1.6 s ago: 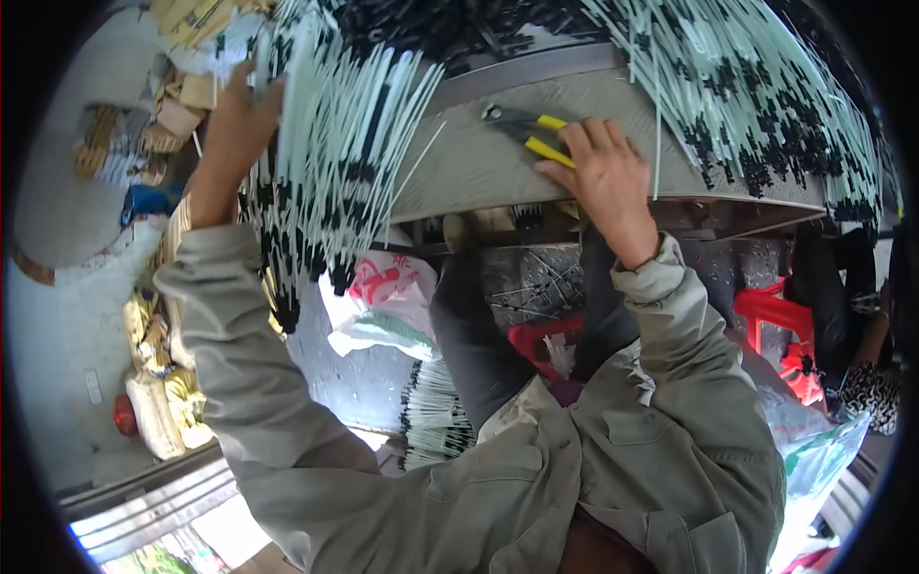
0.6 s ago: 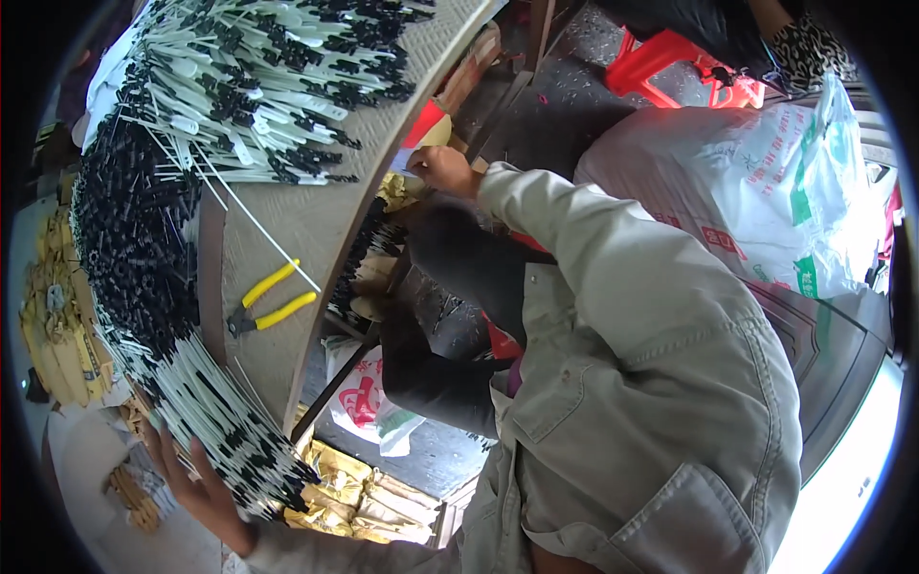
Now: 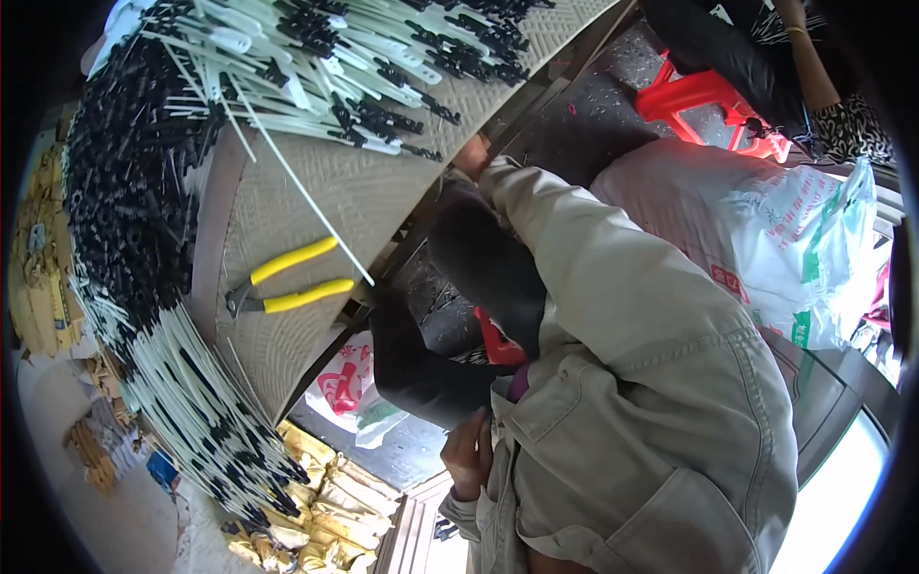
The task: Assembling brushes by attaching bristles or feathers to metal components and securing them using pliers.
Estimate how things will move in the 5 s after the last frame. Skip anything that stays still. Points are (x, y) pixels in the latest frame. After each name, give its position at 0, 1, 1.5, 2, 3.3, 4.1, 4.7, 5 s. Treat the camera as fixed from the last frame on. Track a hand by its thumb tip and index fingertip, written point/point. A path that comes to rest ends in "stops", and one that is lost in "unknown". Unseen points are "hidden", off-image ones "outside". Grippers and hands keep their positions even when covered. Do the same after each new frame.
large bundle of white ribs with black tips: (208, 416) (208, 416) (208, 416) (208, 416) (243, 385) (243, 401) (243, 381) (253, 377)
white plastic tying strap: hidden (482, 485) (203, 425) (246, 378) (209, 374) (212, 388) (219, 364) (233, 362)
left hand: (478, 425)/(475, 414) (451, 515)/(473, 480) (203, 458)/(210, 437) (240, 447)/(248, 417) (221, 438)/(238, 425) (235, 455)/(223, 443) (230, 424)/(251, 416) (258, 413)/(261, 400)
right hand: (436, 148)/(434, 141) (485, 429)/(446, 422) (199, 368)/(221, 352) (261, 281)/(263, 274) (235, 303)/(242, 287) (230, 317)/(240, 299) (236, 297)/(248, 287) (256, 316)/(268, 303)

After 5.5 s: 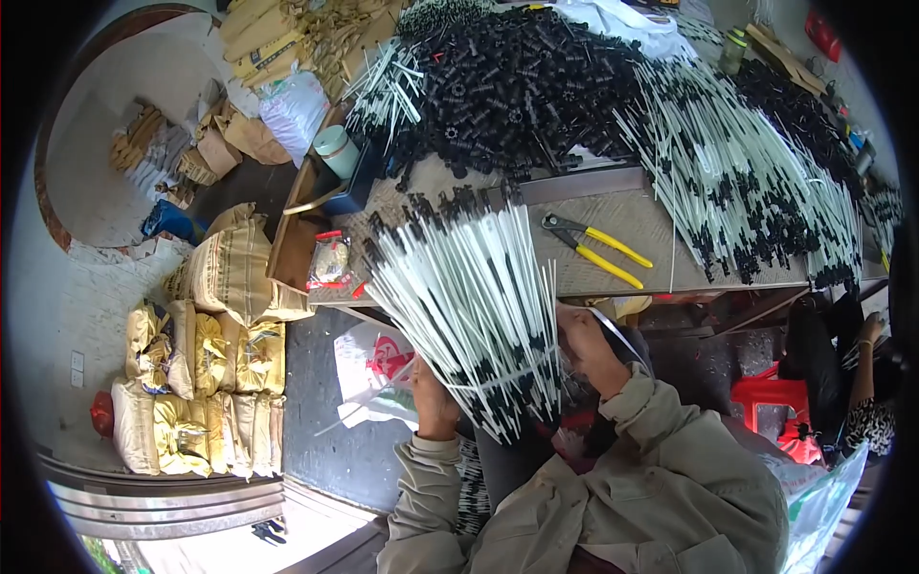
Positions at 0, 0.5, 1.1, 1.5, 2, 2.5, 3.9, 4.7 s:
large bundle of white ribs with black tips: (471, 313) (488, 353) (380, 159) (405, 159) (427, 156) (488, 548) (521, 527) (533, 527)
white plastic tying strap: (495, 379) (602, 330) (442, 240) (536, 88) (502, 264) (466, 416) (497, 444) (431, 512)
left hand: (422, 349)/(436, 336) (458, 373)/(476, 352) (329, 201)/(340, 179) (332, 181)/(351, 164) (359, 183)/(380, 163) (429, 475)/(458, 456) (490, 430)/(520, 432) (464, 488)/(485, 481)
right hand: (553, 304)/(536, 312) (541, 326)/(519, 333) (458, 128)/(438, 130) (470, 92)/(439, 98) (474, 118)/(444, 123) (495, 459)/(481, 472) (503, 400)/(501, 419) (584, 451)/(578, 467)

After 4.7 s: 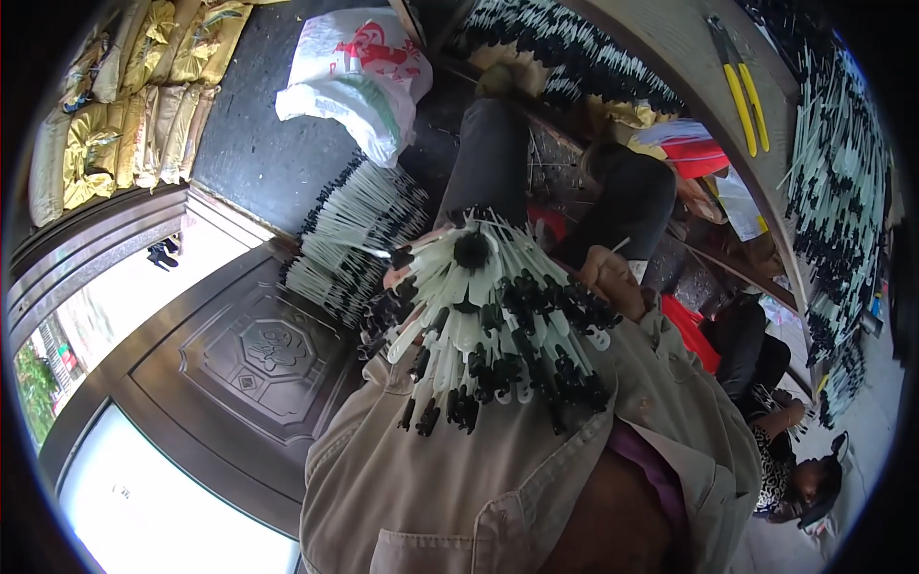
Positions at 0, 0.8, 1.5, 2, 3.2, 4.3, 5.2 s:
large bundle of white ribs with black tips: (491, 323) (512, 185) (492, 205) (521, 218) (593, 212) (575, 210) (565, 204)
white plastic tying strap: (366, 250) (549, 202) (550, 253) (534, 217) (578, 201) (579, 196) (583, 214)
left hand: (418, 230)/(446, 231) (506, 226)/(527, 222) (559, 248)/(574, 241) (530, 178)/(522, 179) (576, 162)/(568, 165) (593, 171)/(581, 190) (595, 166)/(583, 190)
right hand: (607, 263)/(586, 277) (556, 112)/(546, 117) (520, 145)/(505, 152) (558, 134)/(540, 135) (589, 244)/(574, 247) (578, 225)/(584, 229) (592, 237)/(597, 244)

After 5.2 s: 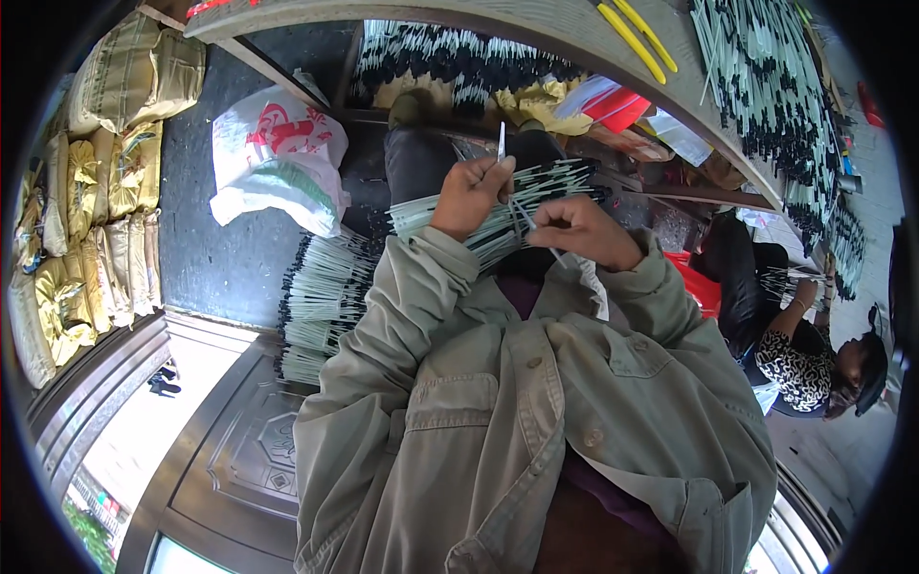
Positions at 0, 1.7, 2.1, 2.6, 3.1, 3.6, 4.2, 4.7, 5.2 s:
large bundle of white ribs with black tips: (495, 212) (799, 245) (812, 245) (793, 237) (776, 242) (462, 219) (211, 441) (291, 355) (309, 355)
white plastic tying strap: (517, 215) (505, 175) (488, 169) (498, 197) (500, 194) (403, 231) (279, 291) hidden hidden
left hand: (510, 163)/(509, 191) (492, 205)/(495, 196) (486, 187)/(487, 180) (489, 171)/(500, 160) (487, 172)/(488, 172) (516, 241)/(512, 240) (263, 309)/(249, 290) (332, 321)/(322, 348) (314, 292)/(298, 293)
right hand: (534, 234)/(543, 237) (523, 170)/(523, 167) (515, 220)/(511, 205) (497, 170)/(497, 156) (512, 163)/(511, 155) (523, 208)/(486, 151) (333, 274)/(266, 245) (440, 188)/(425, 169) (624, 46)/(621, 38)

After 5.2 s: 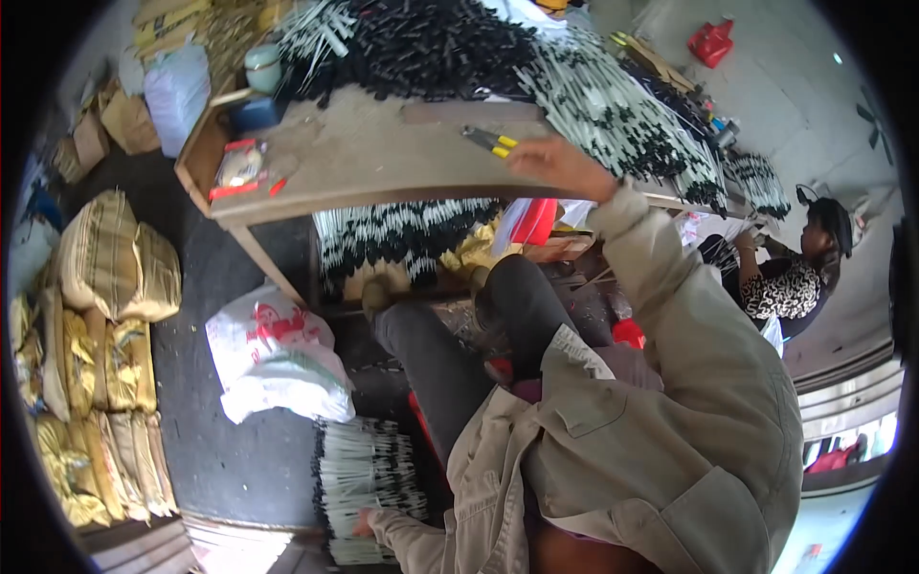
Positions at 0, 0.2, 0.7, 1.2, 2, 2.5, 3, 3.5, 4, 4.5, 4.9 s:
single thin white rod: hidden hidden (646, 194) (637, 198) (590, 174) stops
small bunch of white ribs with black joints: hidden hidden hidden hidden (561, 95) (685, 166) (673, 204) (545, 161) (605, 132) (473, 184) (457, 191)
left hand: (344, 472)/(328, 477) (338, 444)/(322, 445) (512, 205)/(513, 202) (529, 124)/(520, 119) (540, 116)/(526, 128) (536, 118)/(536, 143) (505, 154)/(468, 147) (525, 122)/(520, 117) (425, 161)/(426, 161) (447, 146)/(453, 146) (421, 164)/(416, 159)
right hand: (517, 169)/(513, 165) (563, 111)/(577, 110) (606, 182)/(608, 190) (607, 227)/(604, 234) (556, 84)/(558, 84) (668, 164)/(666, 160) (736, 232)/(743, 234) (562, 195)/(567, 191) (593, 140)/(580, 147) (533, 107)/(524, 112) (546, 70)/(551, 75)

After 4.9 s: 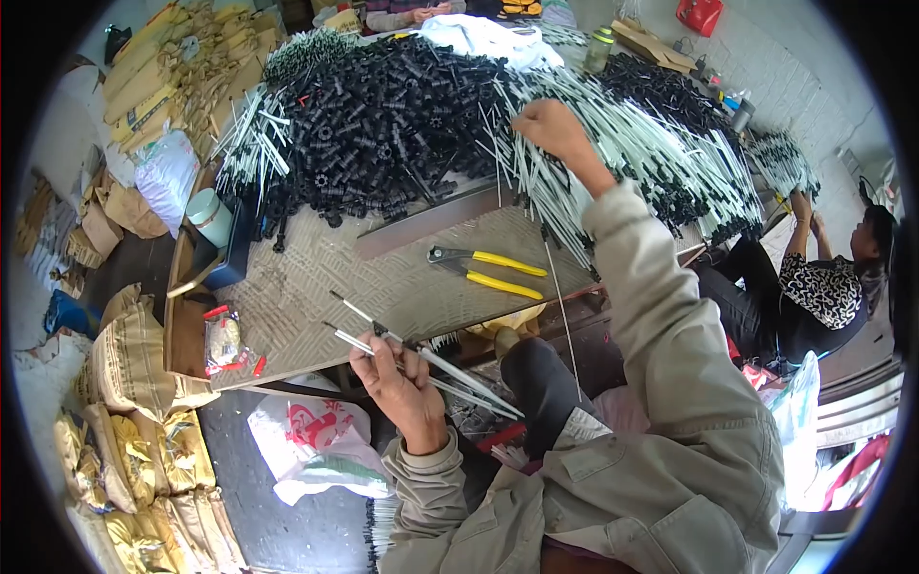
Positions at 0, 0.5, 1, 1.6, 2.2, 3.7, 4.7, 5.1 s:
small bunch of white ribs with black joints: (424, 362) (450, 291) (440, 384) (512, 355) (521, 336) (527, 339) (419, 378) (464, 346)
hinged white rib with black joint: hidden hidden hidden hidden hidden (670, 327) (528, 248) (529, 338)
left hand: (377, 343)/(372, 333) (410, 248)/(426, 240) (378, 342)/(422, 331) (500, 302)/(522, 288) (472, 294)/(486, 272) (516, 292)/(531, 285) (395, 341)/(396, 318) (458, 326)/(447, 308)
right hand: (517, 125)/(525, 125) (466, 285)/(477, 281) (553, 166)/(555, 158) (772, 196)/(765, 188) (559, 325)/(556, 323) (669, 339)/(670, 332) (546, 260)/(541, 265) (528, 355)/(523, 357)

